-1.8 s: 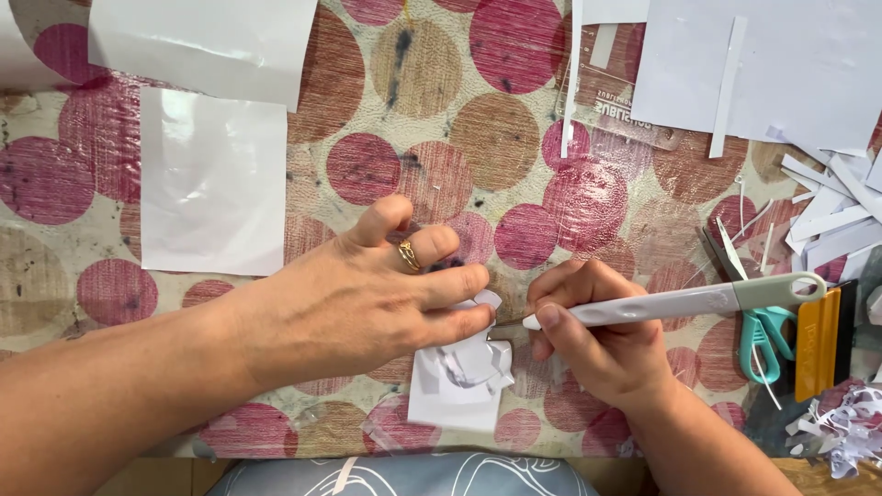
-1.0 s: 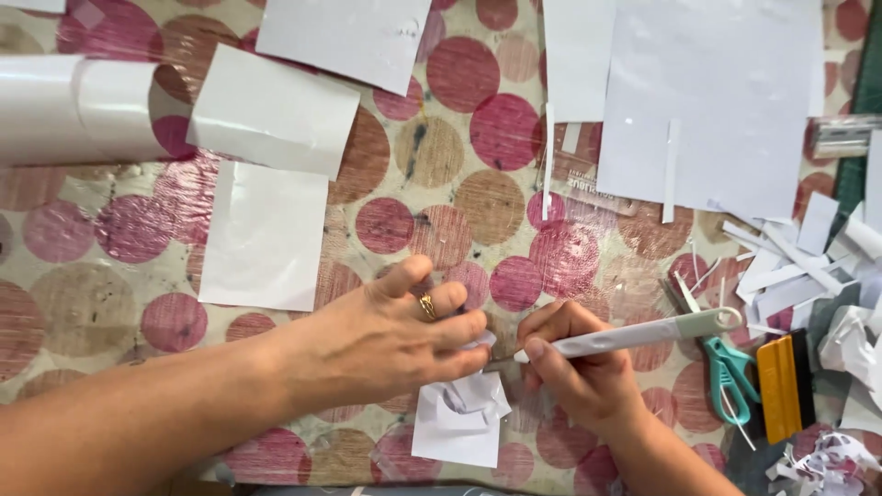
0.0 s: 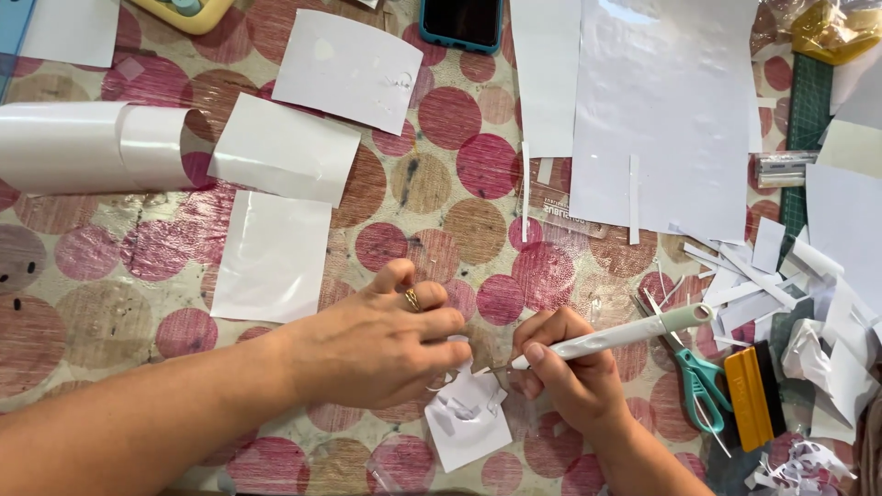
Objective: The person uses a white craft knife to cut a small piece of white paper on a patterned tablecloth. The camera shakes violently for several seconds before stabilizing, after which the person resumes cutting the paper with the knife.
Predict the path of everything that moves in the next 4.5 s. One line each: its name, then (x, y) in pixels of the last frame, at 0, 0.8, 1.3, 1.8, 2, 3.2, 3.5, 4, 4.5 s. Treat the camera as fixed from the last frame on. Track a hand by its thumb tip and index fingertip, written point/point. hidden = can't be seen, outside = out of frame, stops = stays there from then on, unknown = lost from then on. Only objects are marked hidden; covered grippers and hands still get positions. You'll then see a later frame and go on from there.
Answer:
white craft knife with pale green end: (606, 339) (608, 335) (616, 337) (601, 356) (599, 355) (602, 358) (598, 357) (601, 361) (594, 388)
small piece of white paper with cut-outs: (467, 419) (480, 407) (483, 403) (482, 392) (480, 391) (478, 388) stops
left hand: (446, 376)/(444, 358) (438, 386)/(449, 353) (440, 395)/(459, 331) (436, 382)/(460, 349) (433, 388)/(465, 343) (436, 376)/(457, 339) (437, 374)/(452, 340) (440, 365)/(456, 336) (437, 365)/(455, 334)
right hand: (530, 346)/(541, 358) (529, 346)/(540, 354) (525, 349)/(537, 347) (503, 353)/(532, 360) (503, 351)/(531, 358) (507, 354)/(525, 355) (502, 351)/(521, 356) (503, 353)/(519, 353) (495, 383)/(507, 378)

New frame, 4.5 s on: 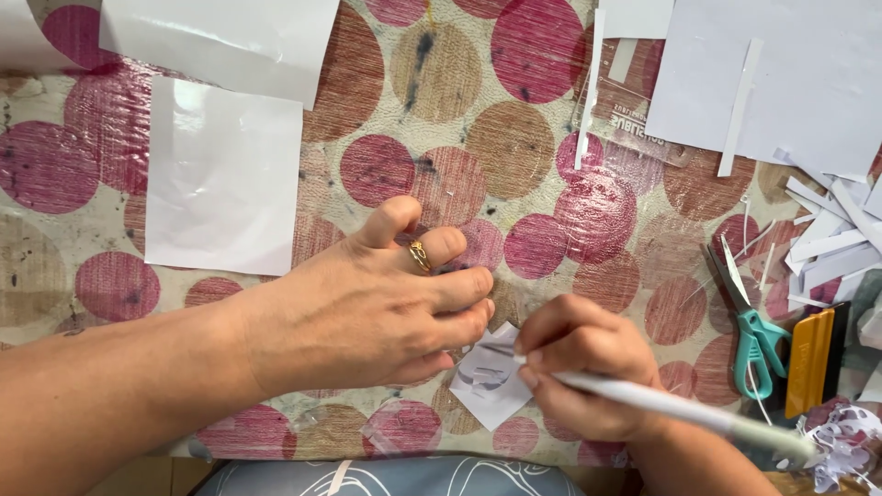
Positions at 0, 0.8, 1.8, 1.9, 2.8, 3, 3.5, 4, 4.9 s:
white craft knife with pale green end: (659, 401) (663, 389) (662, 388) (662, 389) (659, 406) (658, 405) (632, 430) (613, 453) (630, 432)
right hand: (521, 374)/(539, 371) (529, 344)/(552, 347) (530, 346)/(553, 347) (528, 345)/(551, 348) (528, 352)/(551, 356) (525, 353)/(550, 357) (521, 366)/(542, 373) (508, 394)/(520, 402) (519, 369)/(535, 378)

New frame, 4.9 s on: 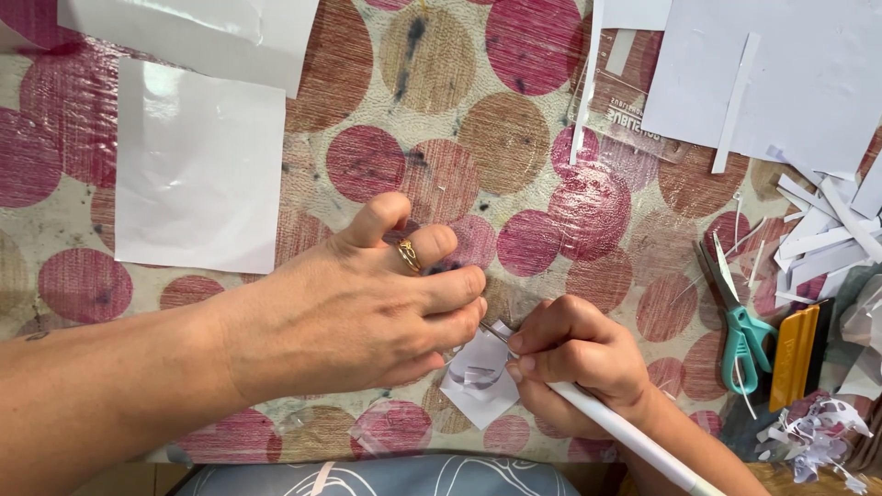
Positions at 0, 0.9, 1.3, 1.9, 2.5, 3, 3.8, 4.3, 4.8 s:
white craft knife with pale green end: (624, 431) (629, 425) (628, 425) (627, 424) (642, 415) (648, 404) (644, 401) (646, 387) (659, 387)
right hand: (512, 367)/(529, 376) (516, 365)/(534, 374) (513, 364)/(531, 375) (512, 364)/(535, 375) (517, 360)/(538, 367) (516, 355)/(544, 362) (511, 353)/(537, 359) (510, 356)/(546, 356) (517, 362)/(554, 365)

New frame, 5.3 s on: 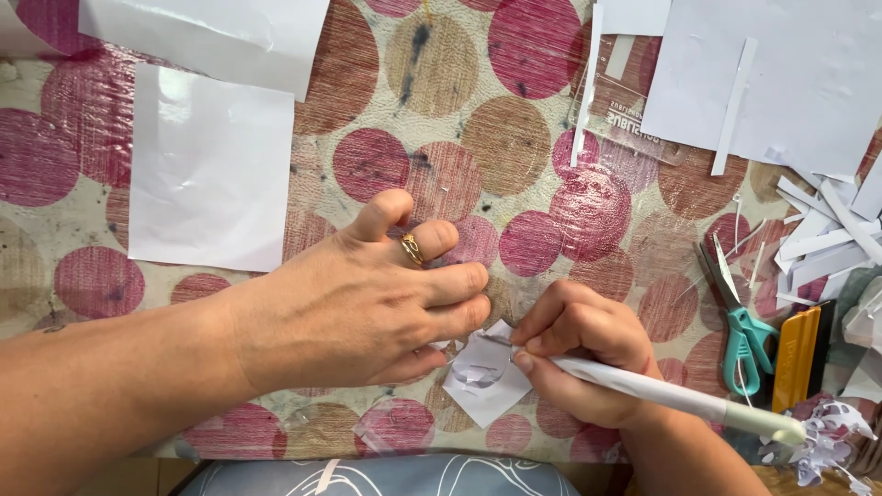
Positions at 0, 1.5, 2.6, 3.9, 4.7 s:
white craft knife with pale green end: (653, 390) (535, 424) (556, 411) (543, 423) (551, 426)
small piece of white paper with cut-outs: (487, 376) (469, 385) (468, 384) (463, 390) (468, 399)
left hand: (440, 354)/(468, 304) (436, 357)/(458, 310) stops
right hand: (514, 355)/(551, 359) (488, 345)/(483, 327) (497, 351)/(498, 338) (490, 361)/(486, 349) (493, 380)/(488, 366)

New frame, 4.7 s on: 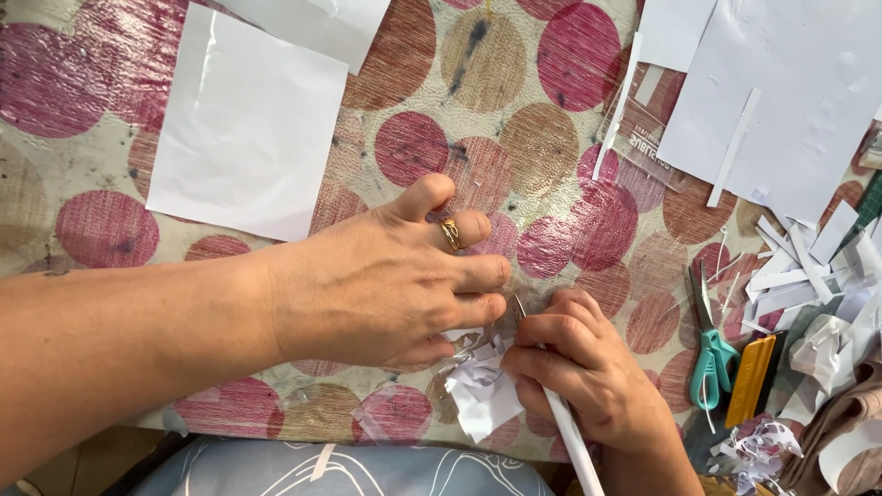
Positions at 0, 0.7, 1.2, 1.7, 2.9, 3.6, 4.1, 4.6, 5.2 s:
white craft knife with pale green end: (565, 420) (605, 428) (580, 418) (667, 367) (648, 367) stops
right hand: (512, 374)/(505, 360) (530, 391)/(534, 376) (520, 357)/(512, 340) (541, 341)/(557, 337) (525, 334)/(548, 334) stops

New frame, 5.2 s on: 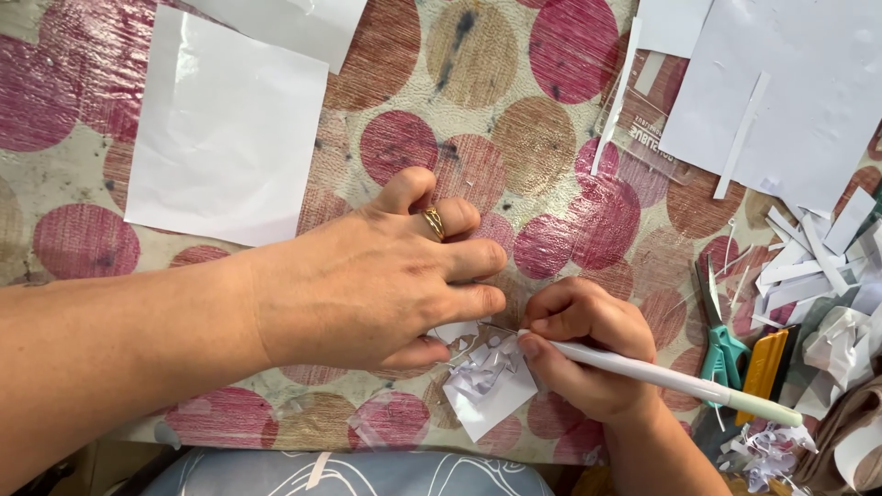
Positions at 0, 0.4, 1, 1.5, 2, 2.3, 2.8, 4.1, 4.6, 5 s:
white craft knife with pale green end: (653, 373) (654, 374) (655, 374) (654, 375) (656, 374) (656, 374) (662, 371) (666, 376) (663, 382) (673, 355)
right hand: (521, 336)/(551, 340) (521, 335)/(551, 339) (523, 335)/(551, 340) (523, 336)/(552, 340) (524, 336)/(552, 341) (523, 337)/(549, 339) (524, 337)/(554, 345) (530, 341)/(559, 348) (526, 343)/(558, 350) (551, 346)/(576, 345)

